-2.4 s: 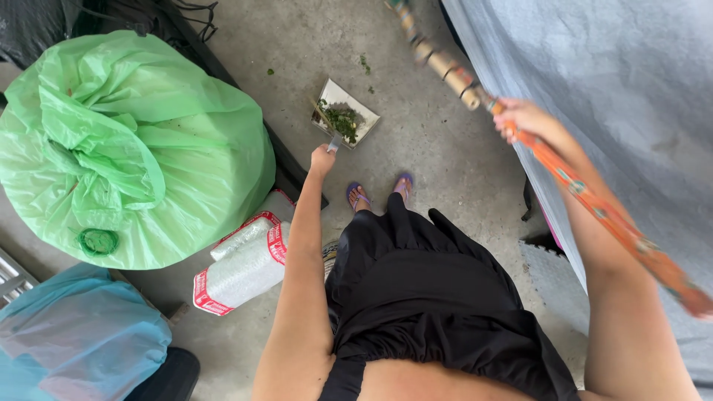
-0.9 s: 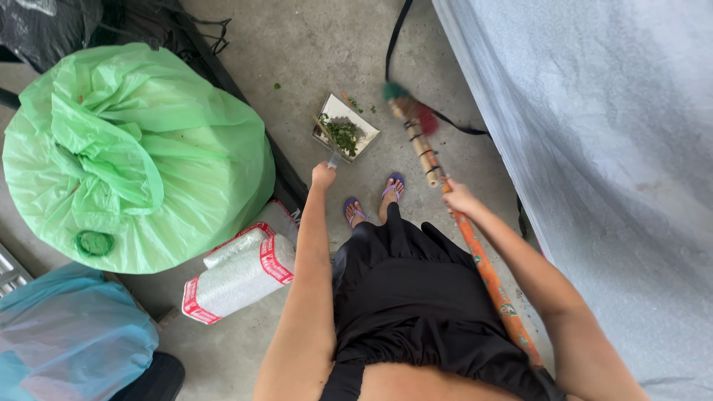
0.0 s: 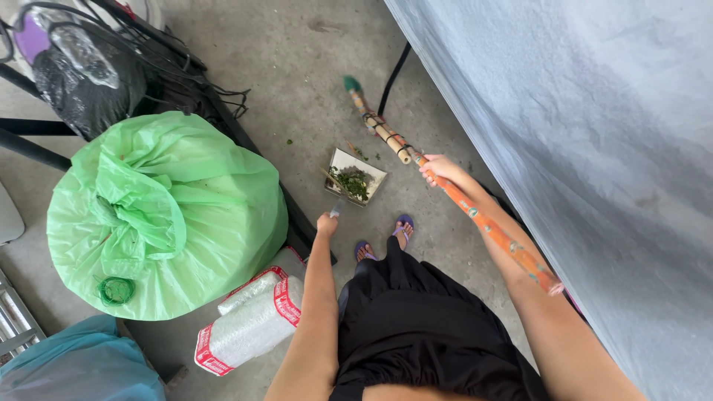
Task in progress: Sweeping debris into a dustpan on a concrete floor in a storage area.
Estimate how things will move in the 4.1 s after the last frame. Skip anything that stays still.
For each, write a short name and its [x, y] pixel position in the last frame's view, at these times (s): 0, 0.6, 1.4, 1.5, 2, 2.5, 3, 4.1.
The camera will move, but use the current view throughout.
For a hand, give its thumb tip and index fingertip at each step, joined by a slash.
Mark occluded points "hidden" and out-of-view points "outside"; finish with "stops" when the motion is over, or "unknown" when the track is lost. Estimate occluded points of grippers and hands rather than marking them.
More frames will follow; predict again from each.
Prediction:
broom with orange handle: [440, 178] [476, 171] [468, 225] [472, 223] [440, 159] [450, 193] [436, 92] [350, 75]
white long-handled dustpan: [354, 179] [352, 176] [348, 177] [346, 180] [337, 179] [331, 176] [318, 166] [294, 151]
pile of green leaves and debris: [351, 182] [349, 180] [349, 187] [346, 181] [337, 181] [333, 182] [319, 169] [293, 153]
long black strap: [388, 89] [412, 143] [401, 152] stops
left hand: [340, 208]/[333, 208] [342, 208]/[334, 207] [343, 208]/[337, 208] [342, 208]/[335, 208] [336, 209]/[332, 213] [336, 200]/[332, 203] [324, 199]/[325, 203] [306, 180]/[309, 184]
right hand: [418, 170]/[414, 162] [462, 161]/[463, 147] [453, 230]/[438, 204] [463, 229]/[448, 198] [424, 158]/[420, 135] [436, 197]/[415, 179] [414, 94]/[406, 83] [338, 82]/[323, 76]

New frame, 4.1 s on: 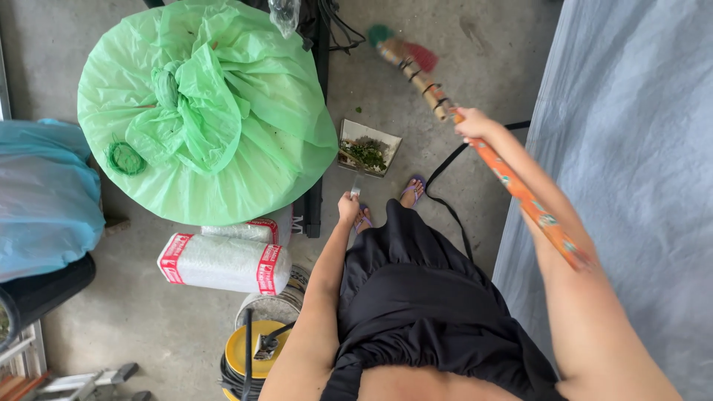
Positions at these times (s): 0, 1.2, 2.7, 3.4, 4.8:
broom with orange handle: [470, 134] [477, 119] [510, 188] [509, 202] [575, 150]
white long-handled dustpan: [368, 151] [373, 144] [360, 169] [363, 170] [441, 68]
pile of green leaves and debris: [365, 153] [373, 145] [359, 170] [361, 170] [438, 71]
left hand: [358, 186]/[357, 189] [382, 190]/[384, 197] [365, 196]/[368, 202] [368, 194]/[368, 200] [430, 96]/[425, 99]
right hand: [456, 131]/[447, 110] [463, 112]/[450, 95] [497, 191]/[473, 161] [495, 207]/[478, 178] [559, 150]/[557, 117]

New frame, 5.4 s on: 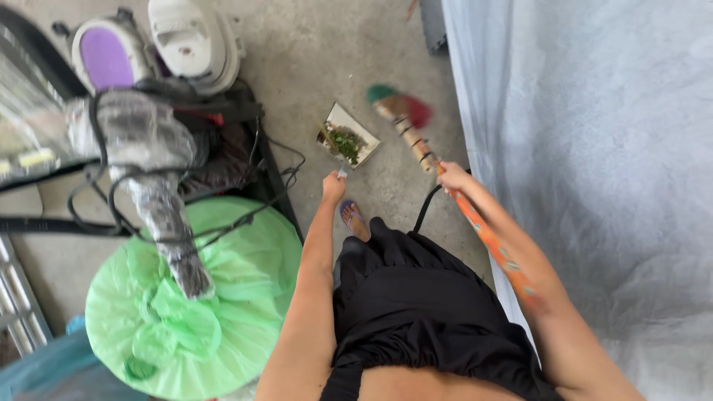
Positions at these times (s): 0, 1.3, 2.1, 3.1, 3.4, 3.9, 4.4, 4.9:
broom with orange handle: [451, 187] [466, 85] [472, 76] [458, 192] [418, 188] [454, 147] [426, 166] [475, 80]
white long-handled dustpan: [348, 137] [346, 89] [341, 81] [336, 97] [332, 99] [334, 94] [329, 95] [323, 76]
pile of green leaves and debris: [344, 141] [343, 94] [338, 86] [332, 99] [329, 101] [331, 98] [331, 104] [322, 80]
left hand: [347, 167]/[343, 169] [335, 117]/[330, 119] [331, 107]/[326, 109] [314, 115]/[308, 115] [319, 118]/[312, 119] [310, 113]/[304, 115] [319, 115]/[315, 121] [311, 116]/[315, 124]
right hand: [437, 181]/[438, 162] [452, 71]/[454, 56] [454, 68]/[447, 60] [446, 176]/[448, 159] [405, 172]/[405, 154] [435, 139]/[433, 112] [409, 155]/[395, 136] [452, 74]/[447, 47]

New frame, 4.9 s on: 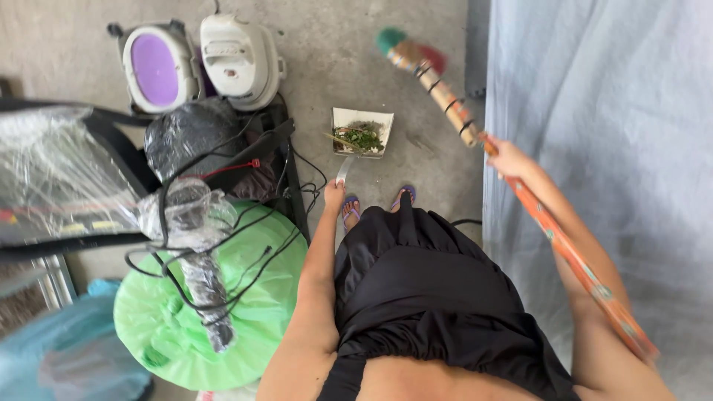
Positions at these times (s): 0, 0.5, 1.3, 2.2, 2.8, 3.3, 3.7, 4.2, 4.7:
broom with orange handle: [507, 173] [443, 102] [478, 35] outside outside outside outside outside outside
white long-handled dustpan: [361, 135] [334, 127] [309, 82] [297, 26] outside outside outside outside outside
pile of green leaves and debris: [360, 138] [332, 131] [308, 85] [301, 30] [285, 0] outside outside outside outside
left hand: [344, 172]/[346, 178] [336, 155]/[338, 161] [312, 115]/[316, 121] [316, 49]/[323, 54] [297, 25]/[305, 30] [294, 14]/[302, 21] outside/[300, 10] outside outside
right hand: [486, 162]/[486, 133] [421, 95]/[411, 79] [449, 36]/[435, 7] outside outside outside outside outside outside

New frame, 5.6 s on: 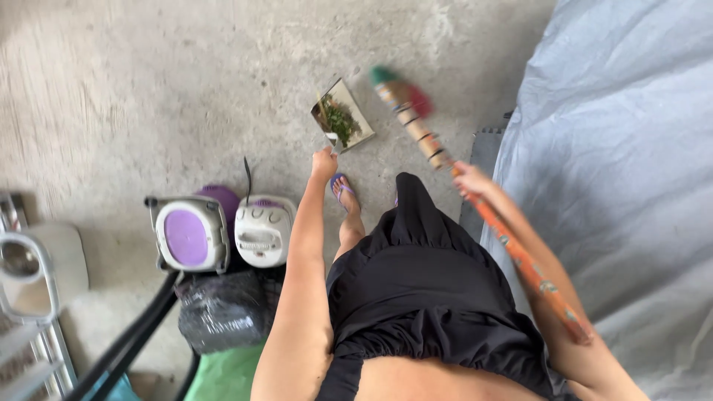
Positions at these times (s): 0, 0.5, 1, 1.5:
broom with orange handle: [474, 195] [494, 252] [468, 226] [477, 240]
white long-handled dustpan: [341, 118] [340, 112] [378, 109] [392, 115]
pile of green leaves and debris: [338, 120] [337, 115] [375, 111] [387, 116]
left hand: [339, 147]/[334, 145] [321, 138]/[315, 138] [351, 131]/[346, 129] [367, 132]/[365, 127]
right hand: [453, 183]/[449, 160] [482, 238]/[489, 214] [460, 215]/[463, 196] [470, 223]/[476, 207]

